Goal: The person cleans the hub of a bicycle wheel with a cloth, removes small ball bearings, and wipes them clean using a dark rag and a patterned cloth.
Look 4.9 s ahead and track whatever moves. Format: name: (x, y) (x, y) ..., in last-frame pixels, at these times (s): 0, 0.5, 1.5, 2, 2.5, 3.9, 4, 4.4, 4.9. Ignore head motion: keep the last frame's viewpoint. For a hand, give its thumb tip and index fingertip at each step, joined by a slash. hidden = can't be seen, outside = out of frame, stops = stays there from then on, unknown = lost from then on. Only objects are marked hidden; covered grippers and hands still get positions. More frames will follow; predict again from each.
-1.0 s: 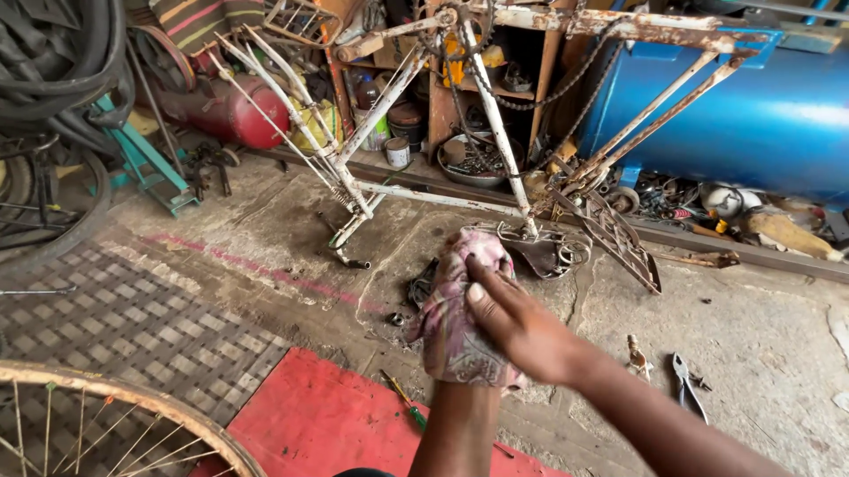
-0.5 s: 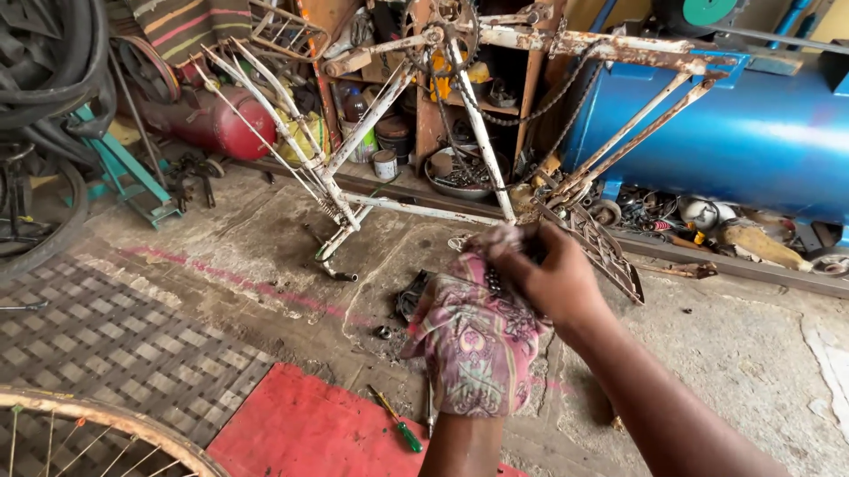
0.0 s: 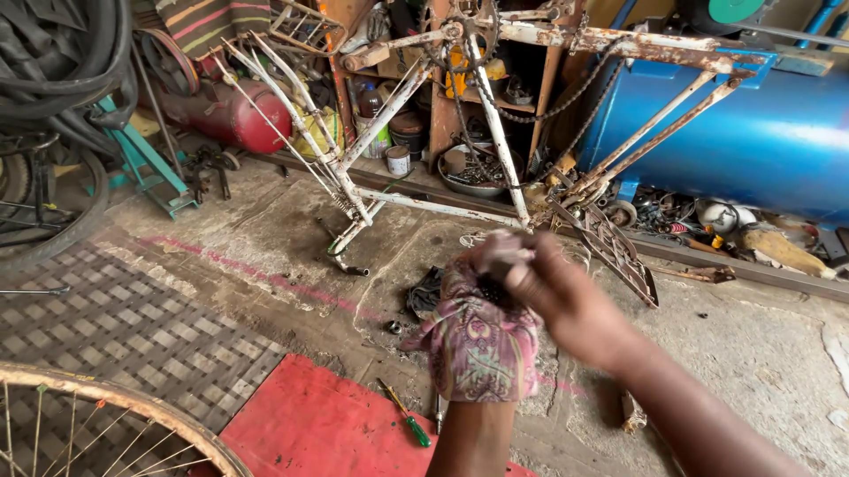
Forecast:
pink patterned cloth: (480, 331) (457, 312) (450, 325) (470, 320) (473, 324) (469, 301) (465, 310) (466, 312) (483, 323)
bunch of small steel ball bearings: hidden hidden hidden (457, 293) (485, 295) hidden hidden hidden (473, 310)
left hand: (500, 238)/(510, 238) (416, 266)/(447, 243) (444, 269)/(477, 249) (428, 260)/(465, 240) (438, 269)/(472, 252) (459, 264)/(486, 253) (462, 268)/(487, 257) (466, 272)/(491, 264) (479, 264)/(503, 262)
right hand: (519, 278)/(513, 247) (454, 328)/(453, 282) (456, 316)/(465, 278) (498, 247)/(502, 234) (498, 261)/(501, 273) (458, 349)/(473, 300) (468, 326)/(473, 284) (464, 341)/(477, 320) (580, 232)/(577, 242)

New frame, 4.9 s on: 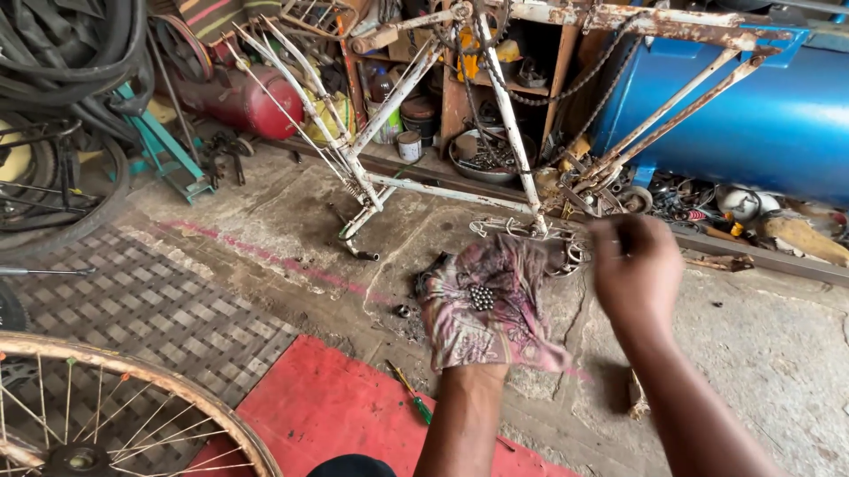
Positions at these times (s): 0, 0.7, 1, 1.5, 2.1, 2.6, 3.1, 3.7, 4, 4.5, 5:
pink patterned cloth: (488, 307) (526, 304) (537, 447) (486, 466) stops
bunch of small steel ball bearings: (480, 297) (581, 305) (623, 308) (484, 361) (477, 360) (457, 360) (449, 368) (448, 375) (444, 375) (444, 377) (454, 361)
left hand: (487, 252)/(510, 250) (527, 241)/(557, 263) (543, 329)/(544, 342) (434, 319)/(475, 291) (417, 313)/(464, 265) (390, 317)/(443, 260) (342, 337)/(417, 252) (332, 345)/(408, 254) (326, 348)/(396, 252) (324, 349)/(390, 250) (387, 323)/(438, 272)
right hand: (588, 221)/(586, 231) (605, 300)/(594, 282) (657, 287)/(641, 282) (561, 287)/(486, 296) (606, 276)/(531, 253) (500, 365)/(486, 342) (486, 410)/(481, 353) (484, 413)/(483, 364) (481, 419)/(488, 375) (481, 421)/(490, 384) (470, 353)/(474, 341)

